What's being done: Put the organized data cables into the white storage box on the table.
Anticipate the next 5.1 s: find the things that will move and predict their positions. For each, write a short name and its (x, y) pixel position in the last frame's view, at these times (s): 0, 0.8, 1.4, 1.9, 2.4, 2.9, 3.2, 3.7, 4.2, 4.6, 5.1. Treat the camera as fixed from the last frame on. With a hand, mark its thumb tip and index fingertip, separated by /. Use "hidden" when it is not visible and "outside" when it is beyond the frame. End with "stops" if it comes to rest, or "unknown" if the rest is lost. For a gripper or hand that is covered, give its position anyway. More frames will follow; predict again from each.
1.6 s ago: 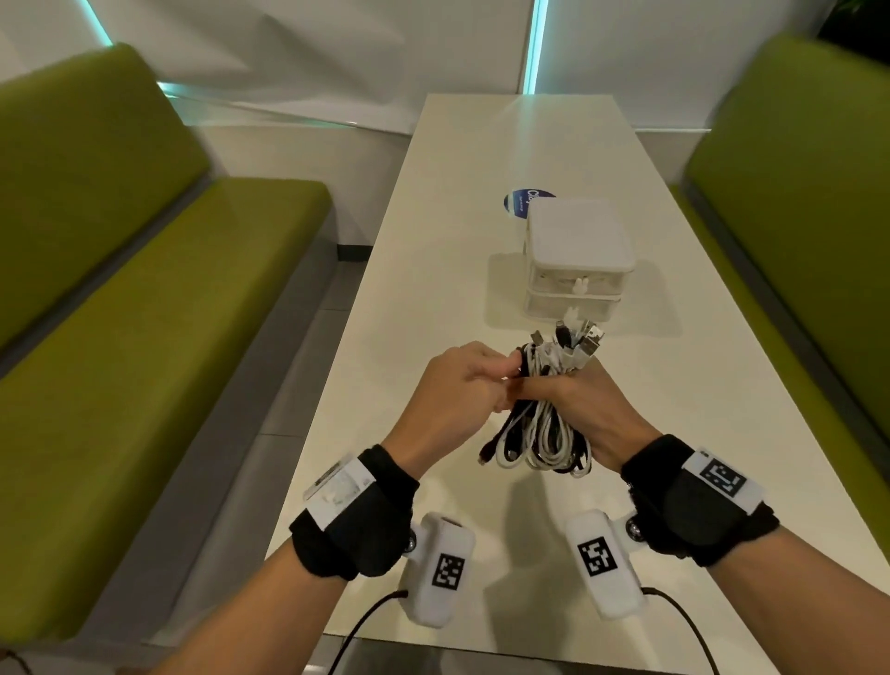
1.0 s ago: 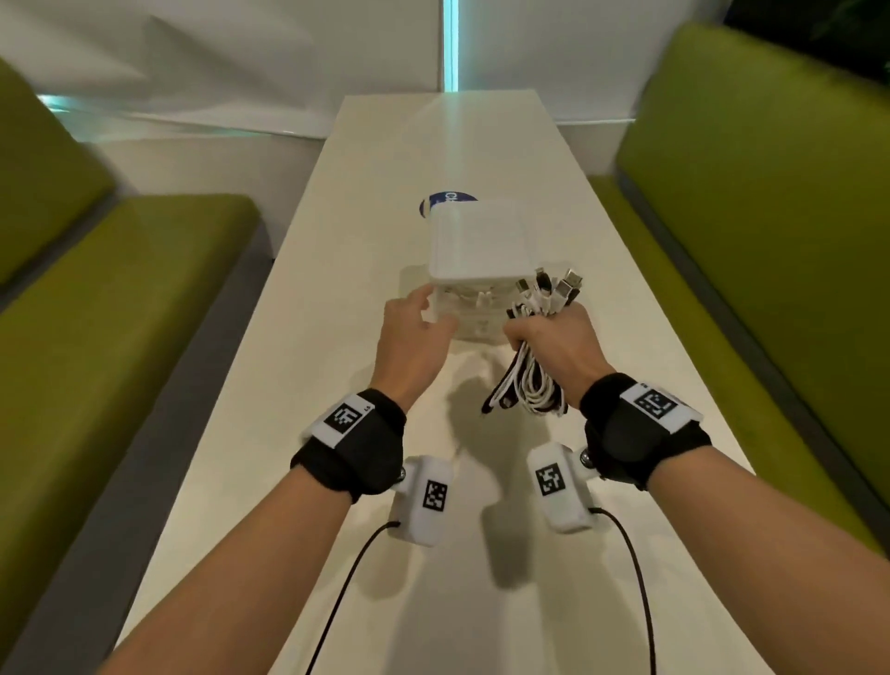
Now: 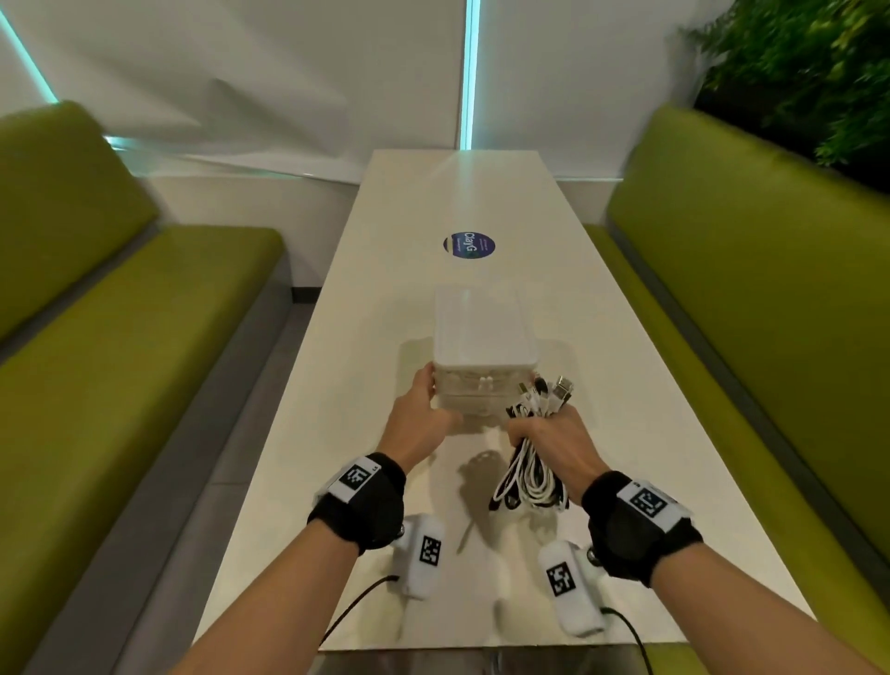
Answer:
bundle of black and white data cables: (533, 445) (545, 532) (524, 524) (509, 519) (512, 522) (513, 537) (514, 534) (549, 519) (499, 474) (486, 499) (498, 495)
white storage box with clear drawers: (484, 347) (473, 414) (473, 413) (473, 413) (473, 413) (473, 413) (473, 413) (473, 413) (466, 400) (462, 399) (472, 395)
left hand: (459, 416)/(448, 362) (448, 469)/(415, 416) (556, 595)/(548, 500) (532, 565)/(549, 499) (536, 573)/(542, 550) (534, 593)/(550, 546) (532, 552)/(558, 510) (576, 594)/(567, 533) (469, 557)/(470, 527) (487, 602)/(492, 577) (445, 564)/(492, 547)
right hand: (521, 447)/(539, 430) (513, 521)/(520, 453) (488, 505)/(489, 495) (457, 488)/(448, 451) (466, 481)/(458, 499) (474, 515)/(472, 512) (466, 509)/(455, 510) (507, 518)/(510, 513) (481, 493)/(481, 472) (486, 512)/(493, 499) (479, 502)/(491, 499)

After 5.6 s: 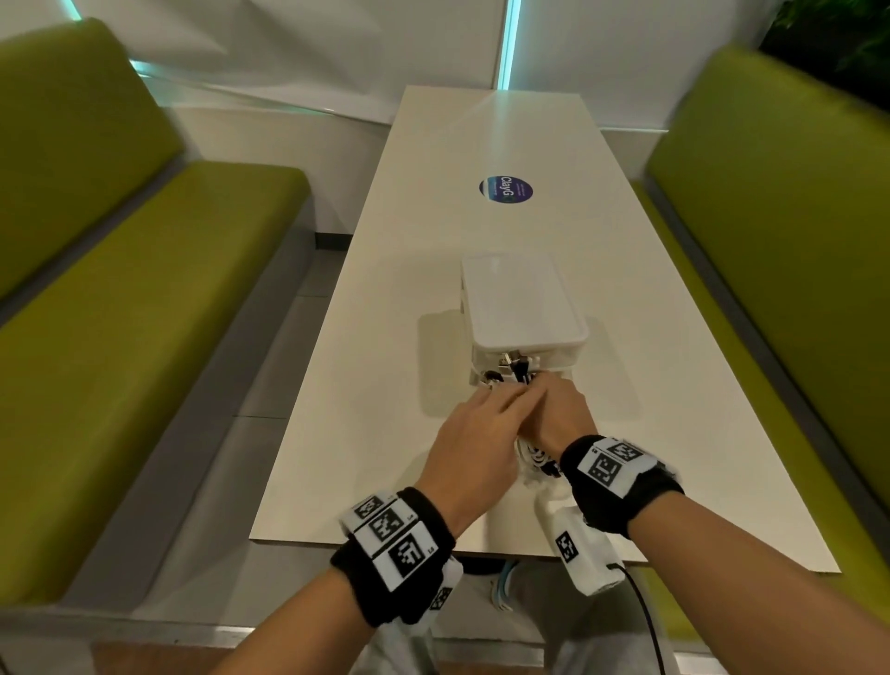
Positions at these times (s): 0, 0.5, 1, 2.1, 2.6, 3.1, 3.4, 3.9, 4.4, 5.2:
left hand: (510, 431)/(543, 377) (513, 454)/(526, 380) (514, 453)/(526, 390) (507, 455)/(509, 438) (507, 456)/(520, 404) (502, 429)/(520, 390) (507, 417)/(504, 417) (512, 434)/(510, 423) (512, 414)/(508, 416) (500, 445)/(498, 452)
right hand: (511, 398)/(517, 412) (512, 399)/(523, 404) (516, 418)/(533, 394) (510, 464)/(504, 395) (508, 452)/(506, 397) (507, 452)/(509, 400) (505, 452)/(504, 400) (506, 458)/(508, 400) (510, 459)/(504, 408) (500, 456)/(502, 397)

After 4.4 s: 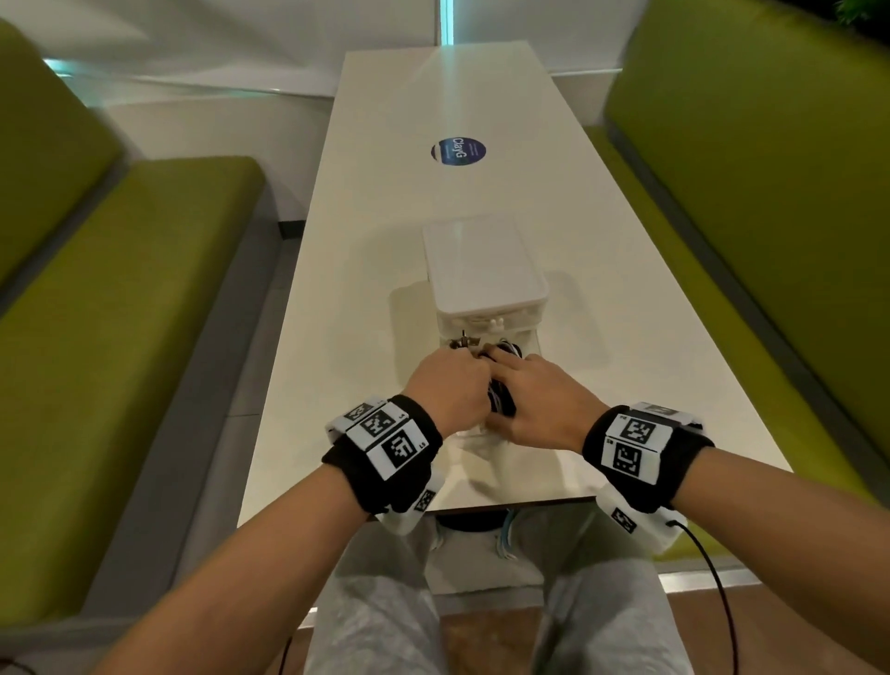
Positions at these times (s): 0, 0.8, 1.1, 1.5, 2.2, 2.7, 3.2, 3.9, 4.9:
bundle of black and white data cables: (496, 374) (485, 378) (485, 382) (489, 391) (491, 397) (487, 389) (483, 371) (480, 368) (491, 368)
left hand: (476, 375)/(474, 378) (467, 406)/(468, 413) (459, 386)/(487, 383) (465, 406)/(495, 402) (456, 374)/(470, 383) (451, 377)/(462, 383) (475, 414)/(490, 359) (490, 413)/(481, 349) (523, 433)/(484, 367)
right hand: (478, 418)/(470, 370) (468, 416)/(468, 360) (486, 417)/(473, 368) (492, 420)/(485, 394) (492, 425)/(486, 388) (490, 412)/(481, 376) (476, 391)/(490, 347) (468, 401)/(484, 339) (496, 432)/(499, 378)

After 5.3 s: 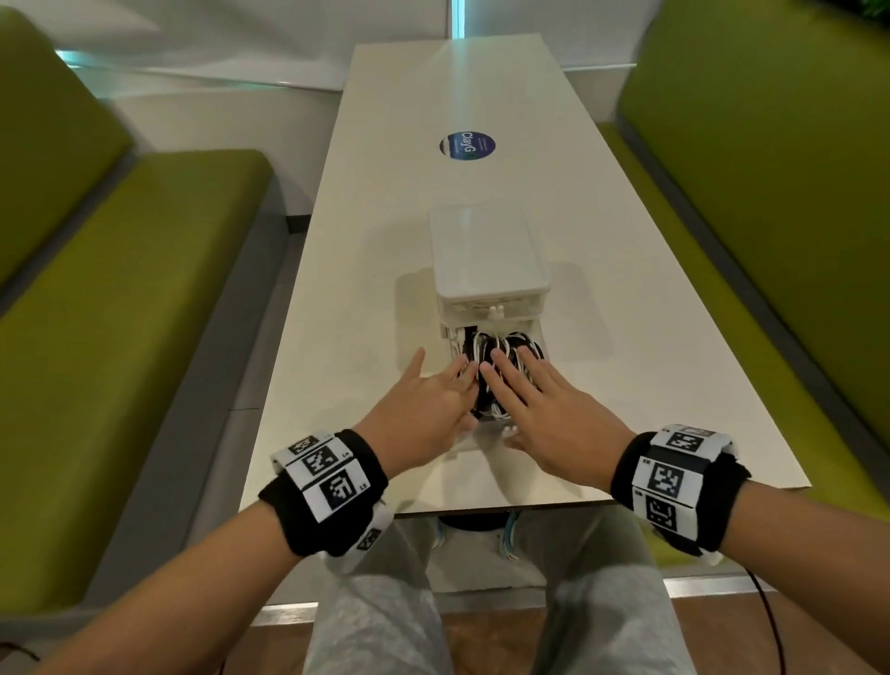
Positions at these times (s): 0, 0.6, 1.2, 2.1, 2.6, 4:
bundle of black and white data cables: (496, 366) (496, 370) (493, 347) (489, 336) (493, 338) hidden
left hand: (477, 424)/(475, 379) (478, 294)/(473, 241) (459, 288)/(477, 258) (464, 287)/(472, 263) (463, 291)/(471, 267) (448, 338)/(434, 264)
right hand: (502, 438)/(492, 366) (497, 442)/(479, 379) (502, 403)/(490, 350) (512, 356)/(486, 326) (509, 367)/(501, 349) (503, 347)/(540, 301)

